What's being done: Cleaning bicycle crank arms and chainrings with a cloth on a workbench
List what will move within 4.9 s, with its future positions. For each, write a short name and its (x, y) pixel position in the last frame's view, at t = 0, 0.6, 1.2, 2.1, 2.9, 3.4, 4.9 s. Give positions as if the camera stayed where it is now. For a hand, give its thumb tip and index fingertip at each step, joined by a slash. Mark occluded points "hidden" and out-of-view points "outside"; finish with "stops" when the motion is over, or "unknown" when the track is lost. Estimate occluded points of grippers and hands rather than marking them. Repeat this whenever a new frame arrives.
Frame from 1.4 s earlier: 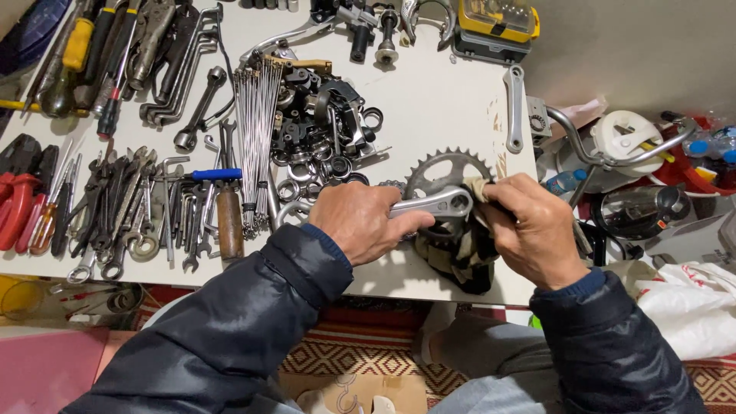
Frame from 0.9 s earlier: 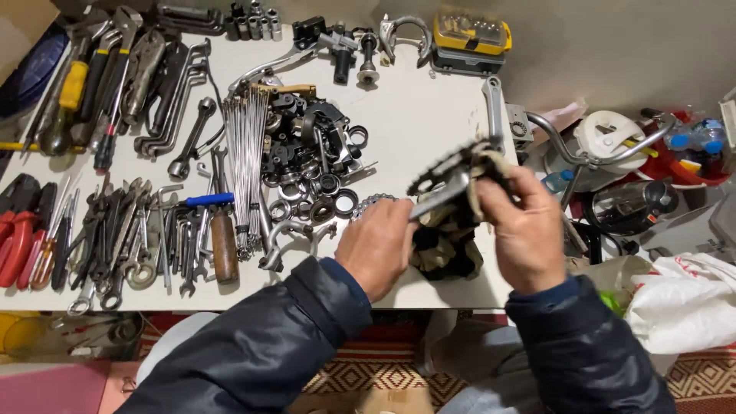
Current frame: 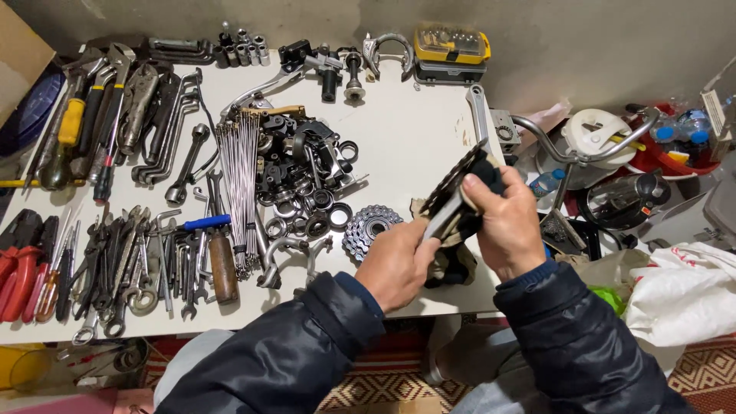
silver crank arm with chainring: (452, 193) (449, 182) (448, 181) (456, 190) (452, 195) (458, 187) (463, 203)
black and beige cloth: (458, 236) (458, 223) (465, 177) (465, 237) (471, 169) (473, 224) (493, 228)
left hand: (435, 241)/(427, 242) (441, 230)/(428, 246) (437, 232)/(427, 248) (440, 240)/(430, 254) (442, 233)/(436, 250) (452, 238)/(440, 241) (448, 239)/(438, 263)
right hand: (466, 172)/(477, 169) (467, 172)/(467, 170) (464, 180)/(463, 186) (476, 174)/(474, 196) (465, 182)/(463, 189) (484, 163)/(482, 160) (485, 159)/(501, 146)

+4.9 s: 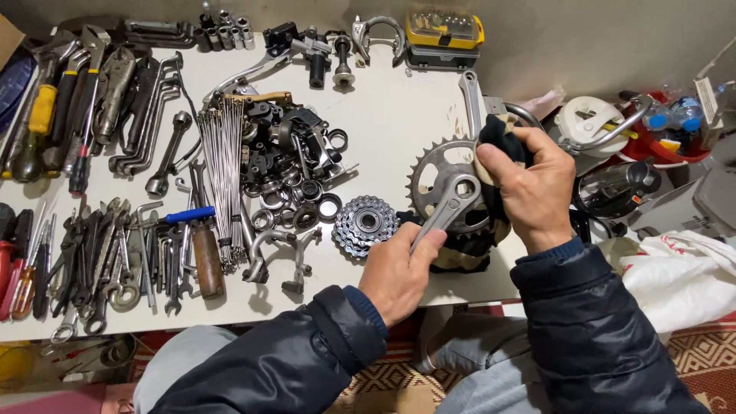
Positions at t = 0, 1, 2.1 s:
left hand: (440, 230)/(429, 254) (440, 237)/(429, 259) (431, 237)/(413, 256)
right hand: (479, 148)/(495, 134) (494, 146)/(494, 167) (485, 150)/(482, 151)

